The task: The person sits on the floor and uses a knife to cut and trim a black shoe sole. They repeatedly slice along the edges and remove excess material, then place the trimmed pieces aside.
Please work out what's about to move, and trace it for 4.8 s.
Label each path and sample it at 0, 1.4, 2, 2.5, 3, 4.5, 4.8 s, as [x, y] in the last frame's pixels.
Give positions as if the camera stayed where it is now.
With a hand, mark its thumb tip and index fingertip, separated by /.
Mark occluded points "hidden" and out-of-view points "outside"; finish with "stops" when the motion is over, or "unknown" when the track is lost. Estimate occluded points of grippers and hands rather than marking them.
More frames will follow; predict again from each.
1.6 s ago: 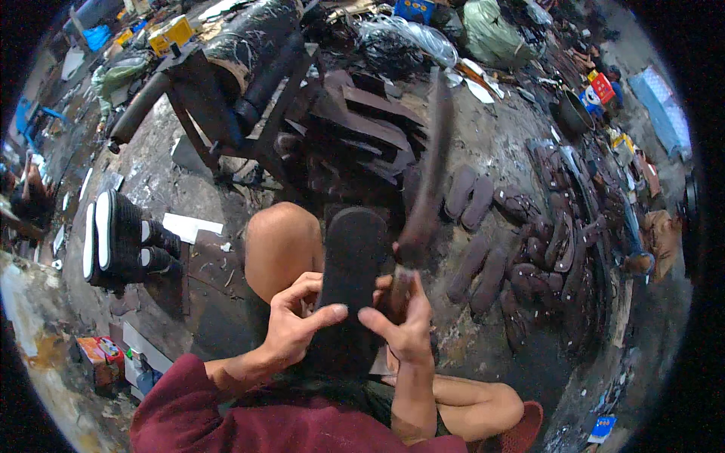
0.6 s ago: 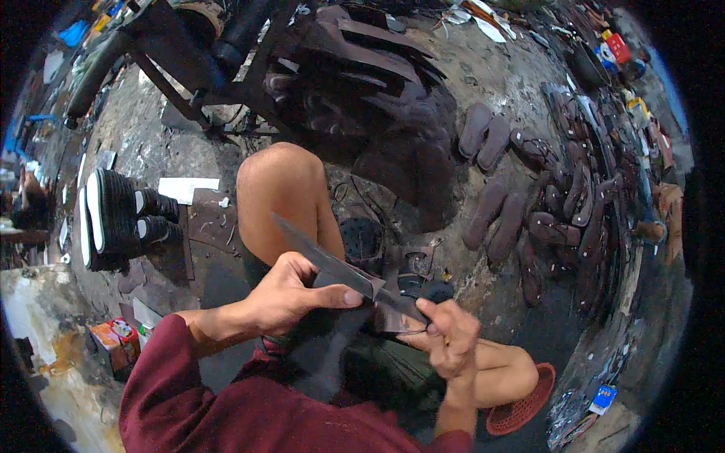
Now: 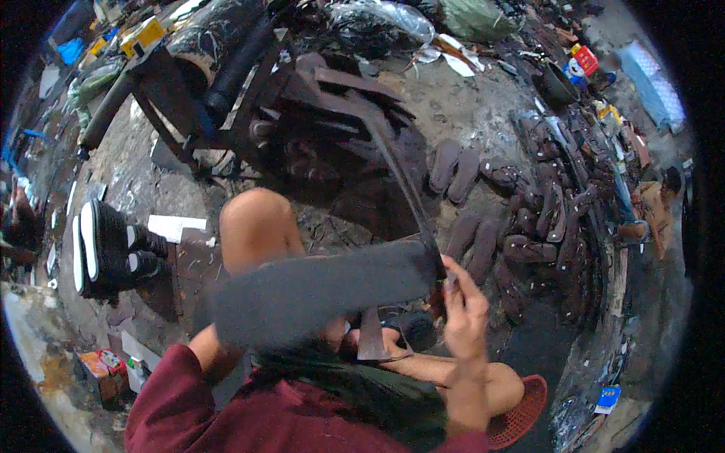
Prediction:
long curved knife with wooden handle: [410, 198] [336, 277] [323, 192] [293, 245] [353, 320] [399, 221] [385, 302]
black and brown shoe sole: [323, 292] [299, 232] [304, 230] [311, 317] [325, 347] [343, 235] [325, 243]
left hand: [309, 278]/[359, 264] [311, 264]/[319, 265] [331, 284]/[326, 266] [305, 270]/[312, 263] [336, 322]/[342, 314] [353, 235]/[359, 227] [338, 250]/[347, 242]
right hand: [446, 286]/[437, 262] [380, 335]/[376, 313] [366, 257]/[361, 232] [355, 309]/[352, 278] [422, 365]/[417, 345] [418, 329]/[431, 300] [419, 366]/[423, 344]

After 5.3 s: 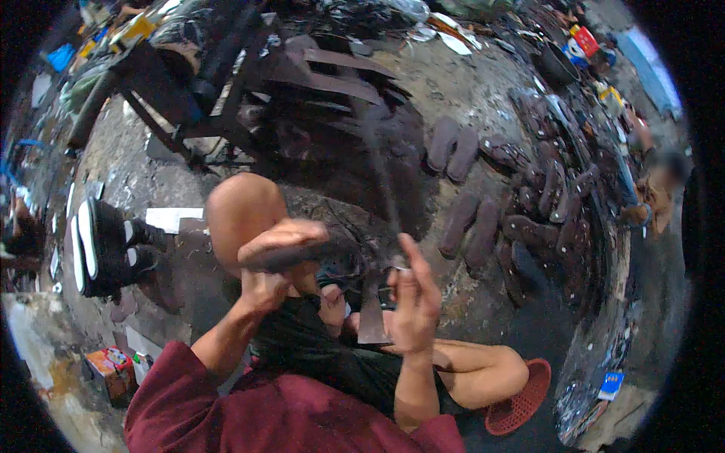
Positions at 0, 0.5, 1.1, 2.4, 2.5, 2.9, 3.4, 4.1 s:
long curved knife with wooden handle: [387, 193] [503, 241] [487, 256] [343, 322] [339, 316] [306, 231] [439, 256] [413, 264]
black and brown shoe sole: [300, 255] [439, 192] [461, 219] stops
black and brown shoe sole: hidden hidden hidden [279, 310] [284, 310] [294, 314] [263, 176] [345, 195]
left hand: [312, 260]/[303, 225] [330, 229]/[339, 188] [344, 258]/[358, 226] [266, 251]/[281, 245] [270, 251]/[284, 245] [292, 269]/[300, 254] [295, 183]/[288, 172] [370, 201]/[381, 197]
right hand: [402, 269]/[406, 236] [452, 255]/[455, 254] [448, 254]/[451, 260] [382, 363]/[378, 347] [378, 355]/[372, 337] [365, 284]/[356, 259] [440, 289]/[452, 263] [419, 331]/[432, 308]

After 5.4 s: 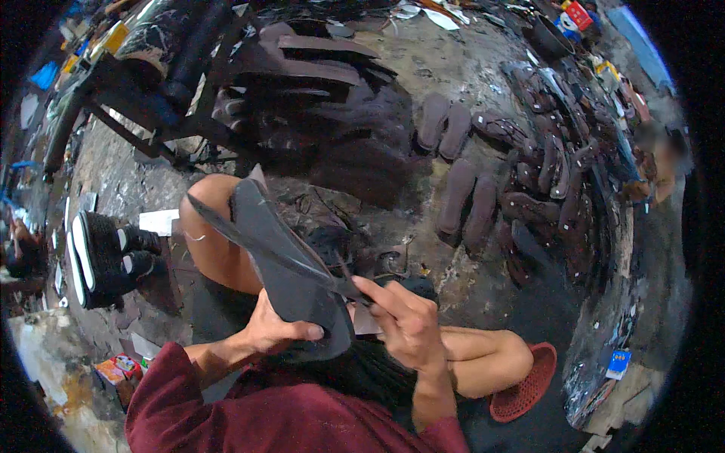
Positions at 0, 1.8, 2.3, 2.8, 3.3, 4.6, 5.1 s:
long curved knife with wooden handle: [297, 267] [311, 298] [393, 183] [380, 270] [327, 262] [298, 173] [405, 196]
black and brown shoe sole: [289, 270] [272, 358] [261, 301] [288, 187] [269, 215] [256, 231] [251, 192]
left hand: [325, 333]/[325, 281] [315, 328]/[322, 311] [272, 283]/[320, 240] [314, 211]/[319, 199] [301, 265]/[300, 232] [297, 278]/[299, 257] [239, 224]/[297, 200]
right hand: [374, 306]/[361, 277] [394, 334]/[381, 309] [419, 305]/[423, 264] [404, 329]/[408, 302] [398, 327]/[389, 299] [325, 192]/[325, 166] [384, 283]/[410, 243]

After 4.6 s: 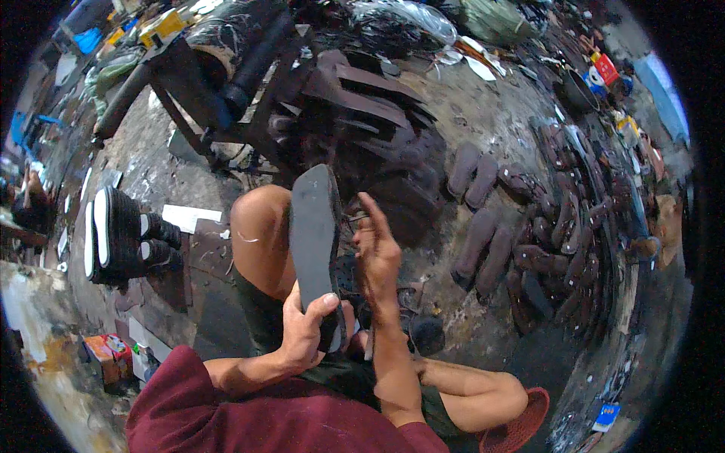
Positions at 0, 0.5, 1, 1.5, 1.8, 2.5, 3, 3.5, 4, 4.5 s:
long curved knife with wooden handle: [343, 202] [435, 237] [479, 275] [531, 286] [528, 298] [456, 218] [452, 308] [373, 329] [337, 246] [340, 188]
black and brown shoe sole: [315, 249] [312, 213] [403, 231] [504, 260] [498, 259] stops
black and brown shoe sole: hidden hidden hidden hidden hidden [383, 220] [349, 213] [317, 230] [314, 241] [317, 233]
black and brown shoe sole: hidden hidden hidden hidden hidden [411, 211] [405, 209] [381, 218] [381, 234] [383, 223]
left hand: [334, 297]/[334, 279] [286, 239]/[343, 226] [357, 260]/[406, 267] [398, 309]/[397, 276] [404, 315]/[405, 292] [374, 260]/[361, 248] [365, 235]/[359, 225] [331, 246]/[326, 236] [327, 266]/[323, 256] [330, 261]/[328, 250]
right hand: [366, 223]/[369, 199] [405, 312]/[432, 280] [394, 309]/[403, 291] [499, 280]/[505, 280] [496, 296]/[496, 300] [417, 242]/[425, 246] [424, 357]/[444, 336] [398, 387]/[401, 367] [369, 326]/[366, 314] [350, 298]/[357, 278]

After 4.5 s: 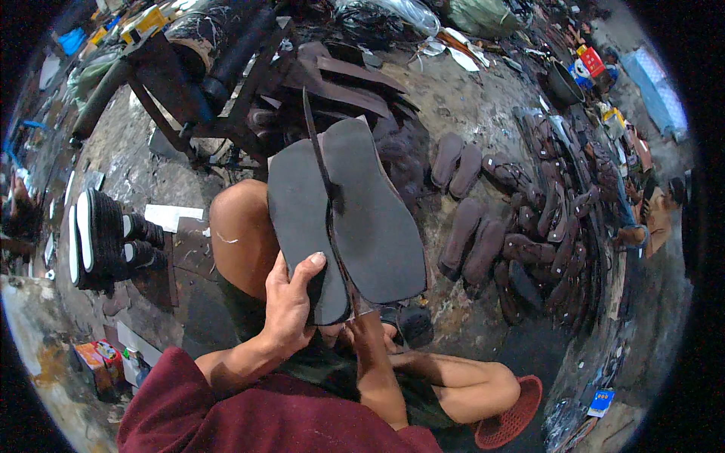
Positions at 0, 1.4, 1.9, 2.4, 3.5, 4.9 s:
long curved knife with wooden handle: [326, 181] [423, 302] [434, 273] [415, 264] [374, 269] [291, 188]
black and brown shoe sole: [304, 226] [294, 154] [376, 187] [364, 188] [325, 258] [308, 290]
black and brown shoe sole: [372, 215] [417, 245] stops
left hand: [318, 255]/[316, 244] [287, 214]/[282, 186] [403, 195]/[408, 196] [414, 228]/[378, 187] [346, 295]/[359, 273] [321, 322]/[321, 302]
right hand: [339, 292]/[345, 273] [427, 330]/[438, 303] [427, 355]/[449, 330] [412, 335]/[427, 313] [414, 347]/[421, 323] [338, 259]/[339, 227]

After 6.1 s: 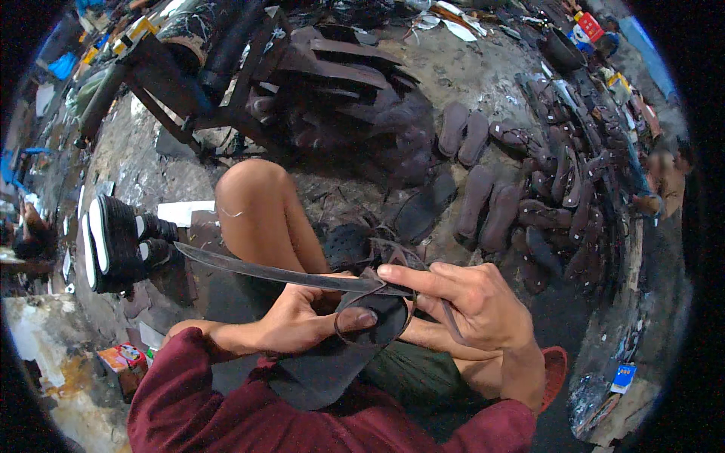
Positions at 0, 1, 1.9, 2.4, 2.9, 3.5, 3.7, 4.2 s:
long curved knife with wooden handle: [317, 281] [368, 264] [435, 204] [476, 194] [495, 186] [521, 228] [516, 219] [505, 181]
black and brown shoe sole: [338, 345] [317, 197] [328, 147] [396, 171] [480, 152] [507, 207] stops
black and brown shoe sole: [424, 207] [424, 207] [424, 207] [424, 207] [424, 207] [424, 207] [444, 191] [491, 115]
left hand: [369, 318]/[379, 289] [342, 231]/[340, 216] [360, 224]/[295, 160] [395, 233]/[406, 220] [412, 226]/[412, 226] [410, 219]/[402, 198] [405, 230]/[402, 195] [386, 190]/[367, 162]
right hand: [415, 310]/[393, 269] [423, 319]/[419, 296] [376, 272]/[401, 236] [392, 254]/[436, 207] [436, 241]/[461, 212] [488, 235]/[498, 231] [484, 236]/[492, 233] [487, 204]/[504, 183]

